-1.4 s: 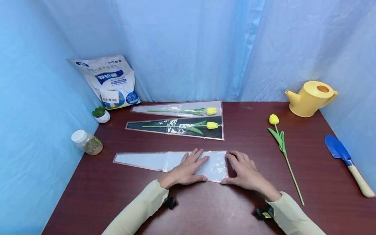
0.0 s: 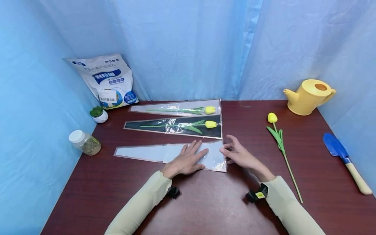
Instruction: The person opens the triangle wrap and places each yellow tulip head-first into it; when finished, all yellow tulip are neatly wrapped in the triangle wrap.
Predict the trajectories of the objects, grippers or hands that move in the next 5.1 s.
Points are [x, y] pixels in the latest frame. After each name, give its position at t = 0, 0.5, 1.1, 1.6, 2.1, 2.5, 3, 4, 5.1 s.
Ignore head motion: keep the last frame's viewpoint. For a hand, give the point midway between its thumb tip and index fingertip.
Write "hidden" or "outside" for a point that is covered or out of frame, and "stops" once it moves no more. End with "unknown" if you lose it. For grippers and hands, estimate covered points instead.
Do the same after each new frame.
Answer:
left hand: [209, 156] [213, 148] [216, 144] [215, 145] [210, 146] stops
right hand: [225, 141] [230, 136] [225, 131] [219, 131] [217, 133] [215, 136] [215, 138] [223, 148] [226, 148]

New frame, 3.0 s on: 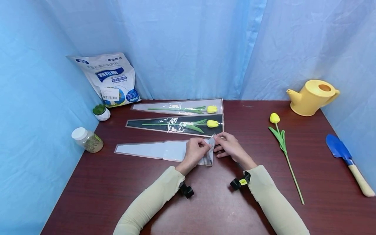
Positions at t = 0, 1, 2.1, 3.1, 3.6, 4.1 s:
right hand: [217, 137] [225, 147] [227, 148] [271, 139] [287, 145] [286, 159]

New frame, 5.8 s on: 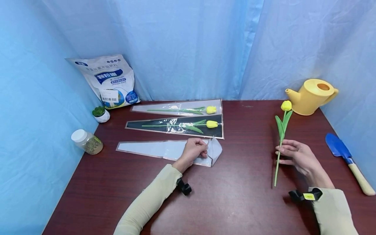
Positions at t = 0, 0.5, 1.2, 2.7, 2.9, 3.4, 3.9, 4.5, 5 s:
white triangular flower wrap: [175, 151] [174, 151] [174, 150] [172, 151] [171, 151] [169, 151] stops
yellow tulip with green stem: [281, 144] [275, 136] [270, 130] [254, 134] [252, 135] [247, 136] [240, 138] [236, 139] [225, 141]
right hand: [282, 145] [274, 137] [267, 129] [251, 134] [249, 134] [244, 135] [242, 134] [245, 133] [241, 135]

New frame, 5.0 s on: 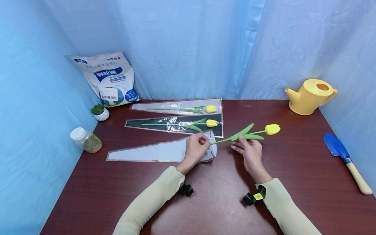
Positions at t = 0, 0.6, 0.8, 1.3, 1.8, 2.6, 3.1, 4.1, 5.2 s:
white triangular flower wrap: [166, 151] [165, 152] [165, 152] [165, 153] [165, 153] [165, 155] [164, 156] [165, 155] [179, 148]
yellow tulip with green stem: [226, 140] [217, 143] [214, 143] [211, 145] [209, 145] [203, 145] [199, 146] [192, 148] [203, 141]
right hand: [241, 135] [235, 137] [234, 137] [235, 138] [239, 136] [237, 137] [233, 139] [225, 143] [238, 136]

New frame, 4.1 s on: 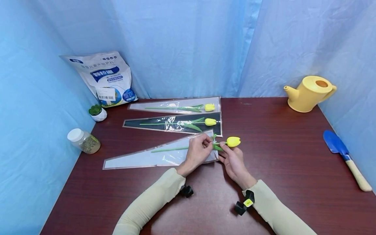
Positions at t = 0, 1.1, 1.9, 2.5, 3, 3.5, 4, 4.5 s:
white triangular flower wrap: [164, 155] [178, 147] [182, 145] stops
yellow tulip with green stem: [190, 148] [202, 141] [205, 138] [204, 138] [198, 141] [196, 141] [192, 142] [196, 140]
left hand: [215, 143] [210, 137] [207, 139] stops
right hand: [223, 142] [237, 135] [241, 133] [249, 128] [247, 129] [245, 129] [241, 131] [248, 128]

